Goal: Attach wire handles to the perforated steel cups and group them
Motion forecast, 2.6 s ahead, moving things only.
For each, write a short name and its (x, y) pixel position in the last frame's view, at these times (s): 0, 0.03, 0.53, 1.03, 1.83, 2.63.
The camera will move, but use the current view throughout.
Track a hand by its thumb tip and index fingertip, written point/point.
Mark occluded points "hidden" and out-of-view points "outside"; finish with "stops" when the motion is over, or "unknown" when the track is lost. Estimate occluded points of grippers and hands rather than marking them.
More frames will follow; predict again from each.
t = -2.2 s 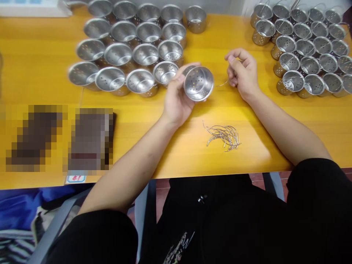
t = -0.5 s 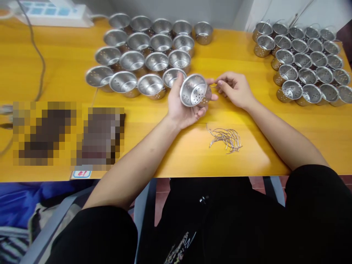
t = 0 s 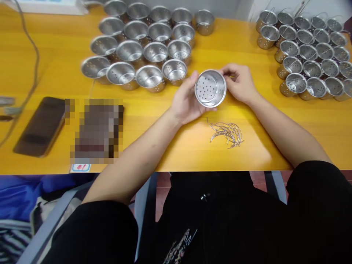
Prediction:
perforated steel cup: (210, 89) (211, 87) (194, 77) (172, 64) (186, 75) (177, 68)
curved wire handle: (219, 73) (219, 72) (222, 69) (220, 70) (218, 71) (206, 90)
right hand: (208, 75)/(218, 77) (209, 74)/(218, 77) (219, 62)/(224, 68) (217, 66)/(222, 70) (215, 71)/(220, 72) (206, 85)/(209, 86)

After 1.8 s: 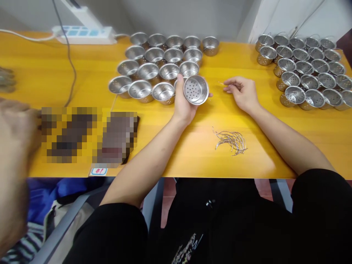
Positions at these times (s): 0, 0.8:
perforated steel cup: (195, 90) (188, 85)
curved wire handle: (223, 85) (212, 101)
left hand: (174, 70)/(194, 68) (152, 65)/(188, 74)
right hand: (220, 86)/(225, 86) (212, 98)/(215, 98)

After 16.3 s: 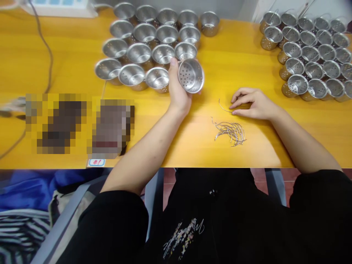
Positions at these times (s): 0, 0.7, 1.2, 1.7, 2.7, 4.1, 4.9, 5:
perforated steel cup: (191, 76) (201, 82) (207, 87) (212, 91) (224, 99) stops
curved wire handle: (224, 108) (231, 90) (231, 88) (238, 91) (243, 76) (241, 82) (245, 80) (246, 79)
left hand: (151, 55)/(194, 57) (180, 57)/(205, 70) (200, 64)/(212, 76) (218, 79)/(217, 81) (230, 108)/(221, 91) (227, 111)/(224, 82) (227, 115)/(226, 77) (226, 113)/(226, 77)
right hand: (231, 115)/(234, 113) (241, 87)/(242, 89) (237, 91)/(228, 92) (239, 81)/(241, 89) (240, 80)/(245, 84) (231, 92)/(241, 90) (236, 91)/(245, 85) (237, 91)/(245, 85)

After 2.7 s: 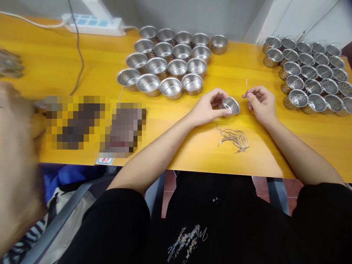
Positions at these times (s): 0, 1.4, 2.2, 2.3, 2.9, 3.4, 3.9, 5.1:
curved wire handle: (247, 88) (245, 93) (249, 92) (250, 91) (249, 93) (249, 93) (249, 96) (244, 101)
left hand: (234, 117)/(226, 100) (231, 119)/(229, 93) (231, 123)/(231, 89) (230, 122)/(231, 89) (229, 119)/(232, 91) (229, 120)/(233, 91) (230, 121)/(228, 89) (226, 119)/(233, 95)
right hand: (244, 92)/(249, 96) (236, 102)/(245, 101) (240, 101)/(248, 96) (240, 101)/(248, 96) (245, 92)/(246, 101) (246, 94)/(246, 103) (246, 95)/(246, 106) (245, 105)/(247, 114)

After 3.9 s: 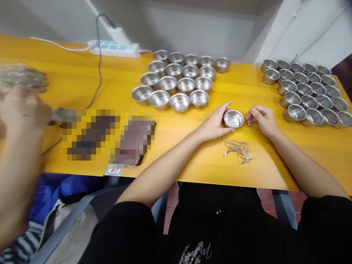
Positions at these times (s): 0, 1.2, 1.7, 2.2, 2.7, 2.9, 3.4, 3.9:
perforated steel cup: (233, 120) (230, 120) (229, 118) (230, 119) (232, 117) (232, 115) (229, 113) (231, 117)
curved wire handle: (251, 110) (248, 115) (249, 116) (246, 113) (244, 110) (245, 113) (247, 115) hidden
left hand: (234, 132)/(231, 103) (230, 131)/(236, 109) (229, 130)/(237, 106) (231, 131)/(237, 107) (237, 131)/(235, 110) (239, 126)/(234, 108) (234, 120)/(232, 102) (235, 121)/(235, 108)
right hand: (250, 109)/(249, 118) (249, 118)/(250, 127) (248, 116)/(246, 128) (244, 115)/(240, 124) (245, 115)/(241, 116) (244, 115)/(241, 116) (246, 114)/(242, 125) (244, 120)/(242, 130)

